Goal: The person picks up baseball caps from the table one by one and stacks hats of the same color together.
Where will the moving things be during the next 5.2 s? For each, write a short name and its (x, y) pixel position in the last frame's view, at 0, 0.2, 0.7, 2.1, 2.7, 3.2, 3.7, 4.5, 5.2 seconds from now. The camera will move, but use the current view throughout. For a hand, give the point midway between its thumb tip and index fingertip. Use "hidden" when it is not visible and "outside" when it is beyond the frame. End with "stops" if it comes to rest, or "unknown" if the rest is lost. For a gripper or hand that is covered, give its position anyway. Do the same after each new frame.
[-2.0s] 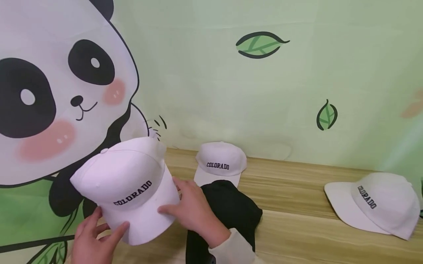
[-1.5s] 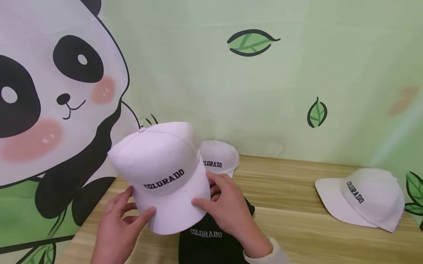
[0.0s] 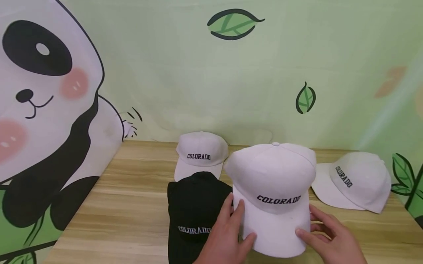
white COLORADO baseball cap: (272, 195) (277, 200) (283, 211) (281, 222) (281, 223) (282, 224) (268, 206) stops
left hand: (244, 210) (250, 215) (257, 225) unknown
right hand: (291, 209) (296, 214) (298, 227) (297, 242) (296, 246) (296, 246) (285, 230) (233, 172) (218, 158)

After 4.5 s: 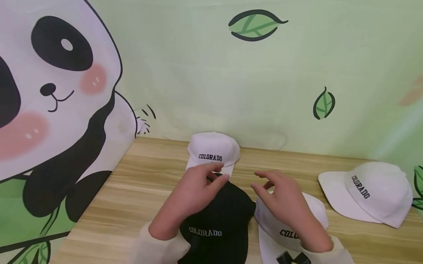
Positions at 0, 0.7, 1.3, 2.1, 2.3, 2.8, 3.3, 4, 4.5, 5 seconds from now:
white COLORADO baseball cap: (213, 153) (213, 153) (213, 153) (212, 156) (213, 156) (213, 157) (214, 151) (225, 134) (232, 127) (248, 134)
left hand: (224, 169) (192, 152) (184, 155) (189, 158) (190, 158) (189, 163) (191, 160) (196, 136) (202, 132) (213, 140)
right hand: (247, 176) (231, 160) (226, 159) (223, 165) (223, 164) (226, 164) (224, 163) (235, 147) (246, 140) (265, 147)

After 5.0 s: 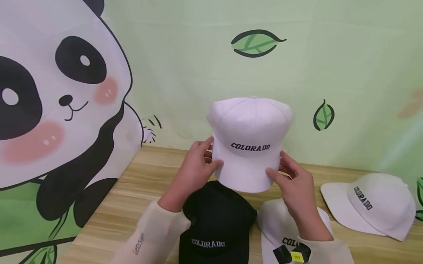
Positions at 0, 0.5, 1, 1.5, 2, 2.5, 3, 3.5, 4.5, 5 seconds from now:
white COLORADO baseball cap: (250, 143) (275, 164) (290, 183) (303, 206) (303, 221) (299, 233) (297, 236) (295, 237) (298, 239) (298, 239)
left hand: (216, 148) (240, 169) (254, 186) (266, 206) (268, 219) (266, 238) (265, 245) (265, 252) (270, 248) (290, 228)
right hand: (266, 155) (293, 176) (309, 195) (321, 217) (320, 232) (315, 250) (310, 251) (309, 254) (318, 247) (327, 229)

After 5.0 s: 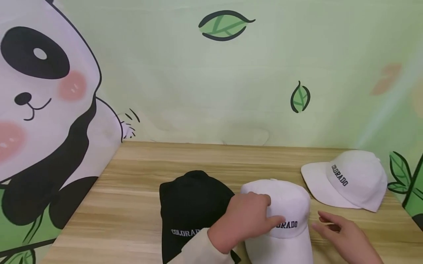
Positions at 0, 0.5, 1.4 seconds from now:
left hand: (267, 211) (289, 185) (302, 161)
right hand: (305, 210) (313, 198) (317, 191)

